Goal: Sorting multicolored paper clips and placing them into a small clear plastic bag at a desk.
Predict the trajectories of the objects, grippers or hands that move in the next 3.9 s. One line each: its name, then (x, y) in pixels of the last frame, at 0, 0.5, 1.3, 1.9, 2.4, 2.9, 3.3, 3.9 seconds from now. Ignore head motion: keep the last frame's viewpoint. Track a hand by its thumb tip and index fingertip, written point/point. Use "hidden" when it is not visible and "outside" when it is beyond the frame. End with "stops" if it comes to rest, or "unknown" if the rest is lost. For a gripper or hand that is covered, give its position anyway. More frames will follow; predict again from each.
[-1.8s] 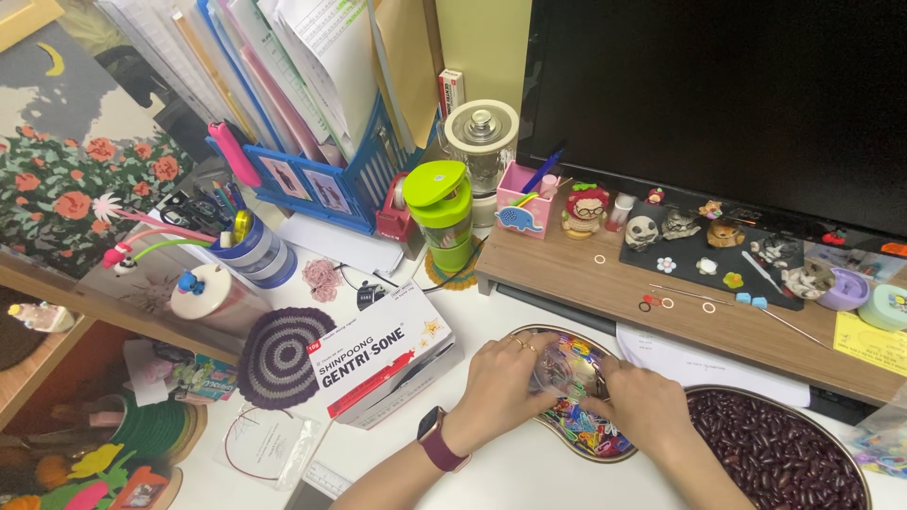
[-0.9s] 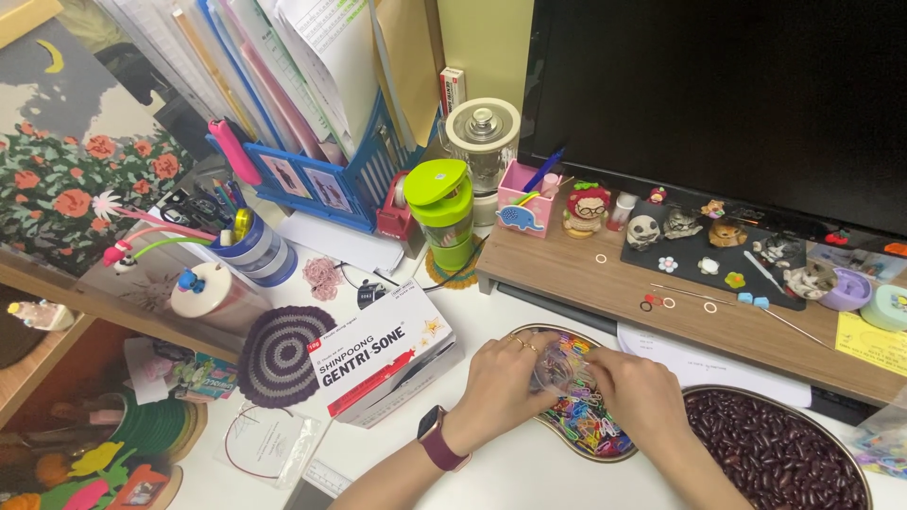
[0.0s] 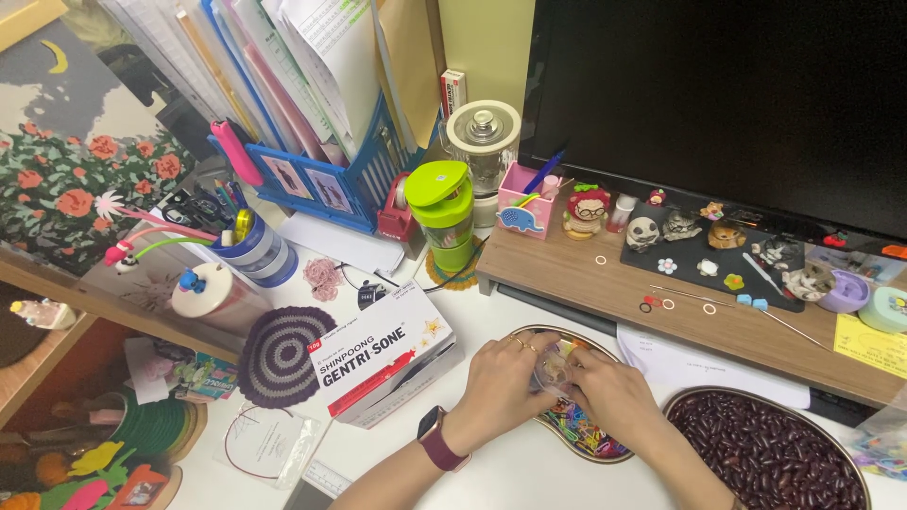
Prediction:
right hand: (573, 389)/(578, 384) (574, 371)/(568, 360) (578, 392)/(582, 385) (577, 376)/(565, 366) (582, 368)/(575, 352) (575, 402)/(579, 395) (583, 364)/(584, 365) (595, 430)/(621, 397)

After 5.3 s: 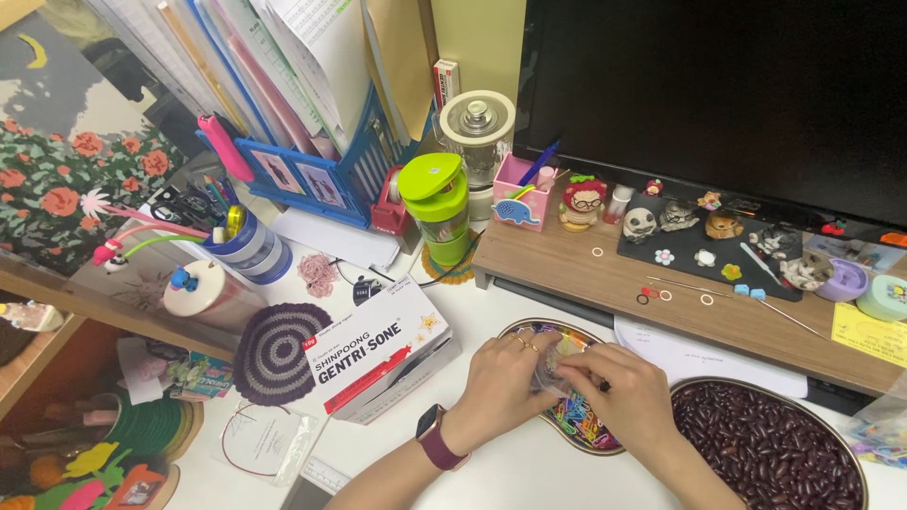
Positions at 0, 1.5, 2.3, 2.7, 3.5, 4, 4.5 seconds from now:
right hand: (565, 375)/(565, 367) (573, 364)/(571, 357) (573, 404)/(575, 367) (576, 385)/(588, 390) (590, 379)/(602, 372) (595, 384)/(597, 384) (587, 368)/(600, 369)

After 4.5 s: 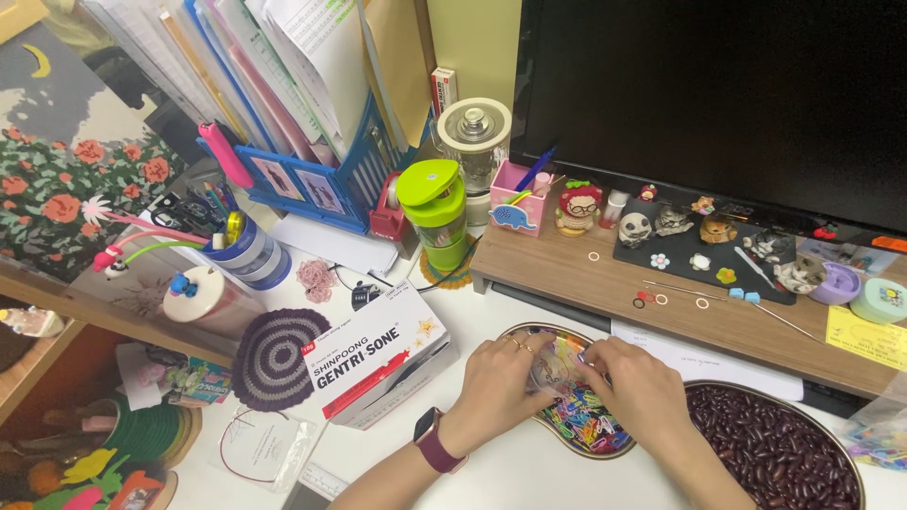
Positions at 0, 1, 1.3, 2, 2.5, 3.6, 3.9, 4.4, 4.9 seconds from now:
small clear plastic zip bag: (554, 368) (550, 371) (552, 369) (550, 370) (556, 369) (894, 439) outside hidden hidden
left hand: (551, 392)/(548, 337) (553, 391)/(551, 338) (551, 395)/(550, 338) (554, 390)/(549, 335) (565, 399)/(553, 323) (578, 410)/(586, 384) (567, 395)/(573, 369) (456, 424)/(451, 424) (389, 380)/(382, 338)
right hand: (584, 370)/(597, 370) (564, 376)/(562, 362) (582, 376)/(589, 363) (585, 367)/(592, 373) (550, 399)/(554, 369) outside outside unknown

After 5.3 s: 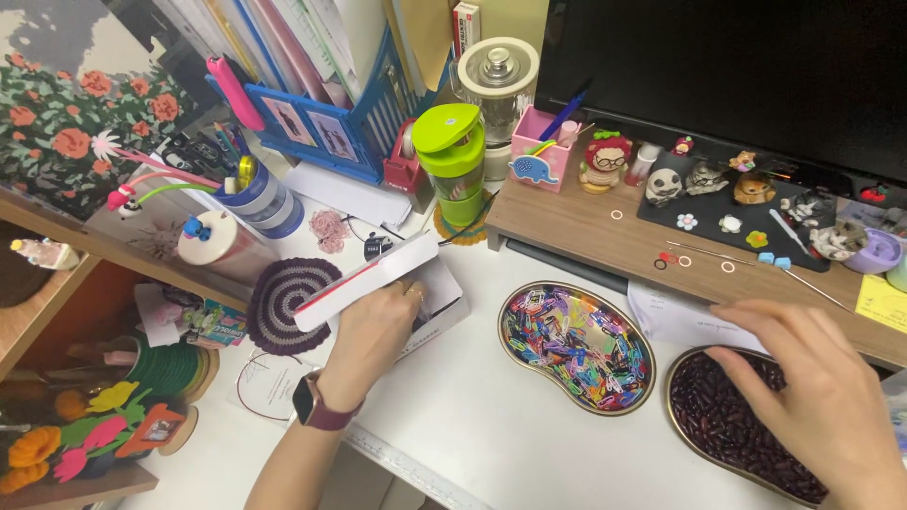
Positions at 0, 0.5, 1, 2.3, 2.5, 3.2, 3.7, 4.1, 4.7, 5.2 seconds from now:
small clear plastic zip bag: hidden (553, 313) (596, 355) (571, 324) (570, 325) (540, 300) (538, 302) (552, 311) (555, 318) (556, 321)
left hand: (407, 301)/(410, 298) (501, 290)/(507, 278) (613, 383)/(617, 283) (593, 355)/(565, 271) (590, 355)/(577, 278) (561, 324)/(537, 270) (557, 326)/(533, 267) (560, 341)/(549, 277) (560, 351)/(555, 284) (561, 352)/(557, 288)
right hand: (721, 358)/(725, 313) (575, 352)/(569, 330) (606, 326)/(602, 325) (589, 314)/(592, 311) (601, 329)/(585, 336) (593, 389)/(592, 340) (541, 368)/(537, 351) (582, 349)/(585, 346) (595, 358)/(599, 328) (609, 326)/(603, 322)

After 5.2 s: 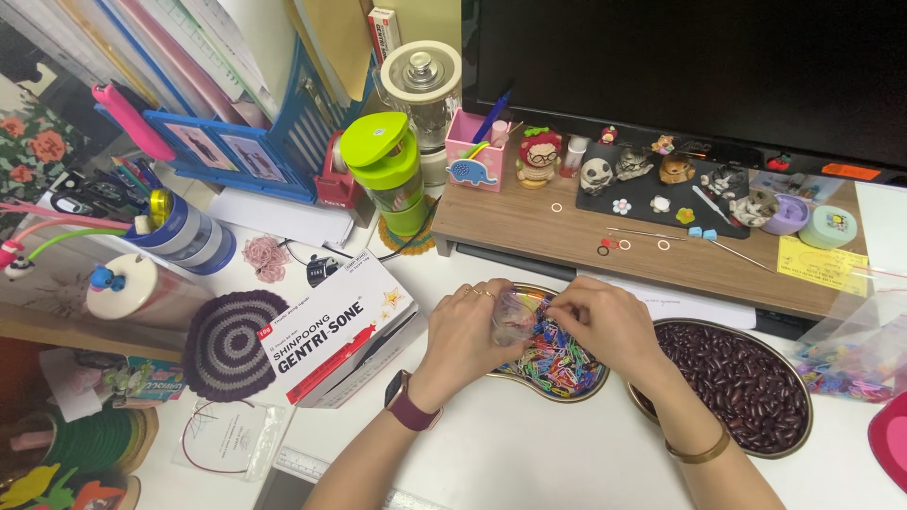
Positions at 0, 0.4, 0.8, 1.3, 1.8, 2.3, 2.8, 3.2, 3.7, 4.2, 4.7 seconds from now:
right hand: (562, 317)/(556, 313) (556, 342)/(558, 322) (564, 335)/(565, 330) (558, 331)/(559, 331) (553, 339)/(557, 320) (543, 351)/(543, 324) (554, 322)/(553, 320) (555, 333)/(555, 321) (551, 341)/(558, 342) (553, 321)/(548, 311) (563, 340)/(564, 341)

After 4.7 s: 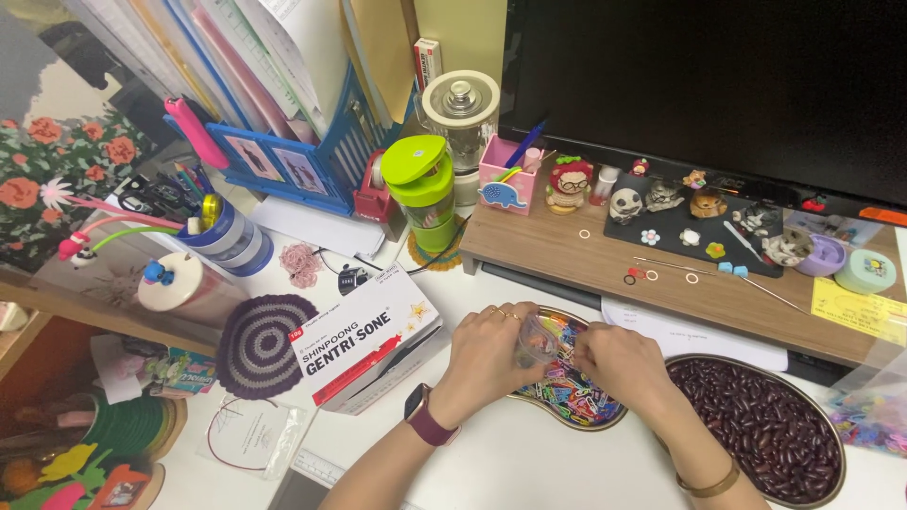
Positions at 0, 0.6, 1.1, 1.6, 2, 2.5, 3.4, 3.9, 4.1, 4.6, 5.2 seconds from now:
right hand: (586, 363)/(587, 365) (576, 347)/(577, 340) (576, 361)/(576, 357) (576, 361)/(580, 362) (570, 329)/(562, 325) (560, 370)/(560, 347) (574, 365)/(593, 358) (577, 365)/(593, 371) (584, 343)/(586, 346) (564, 334)/(554, 322) (577, 366)/(577, 365)

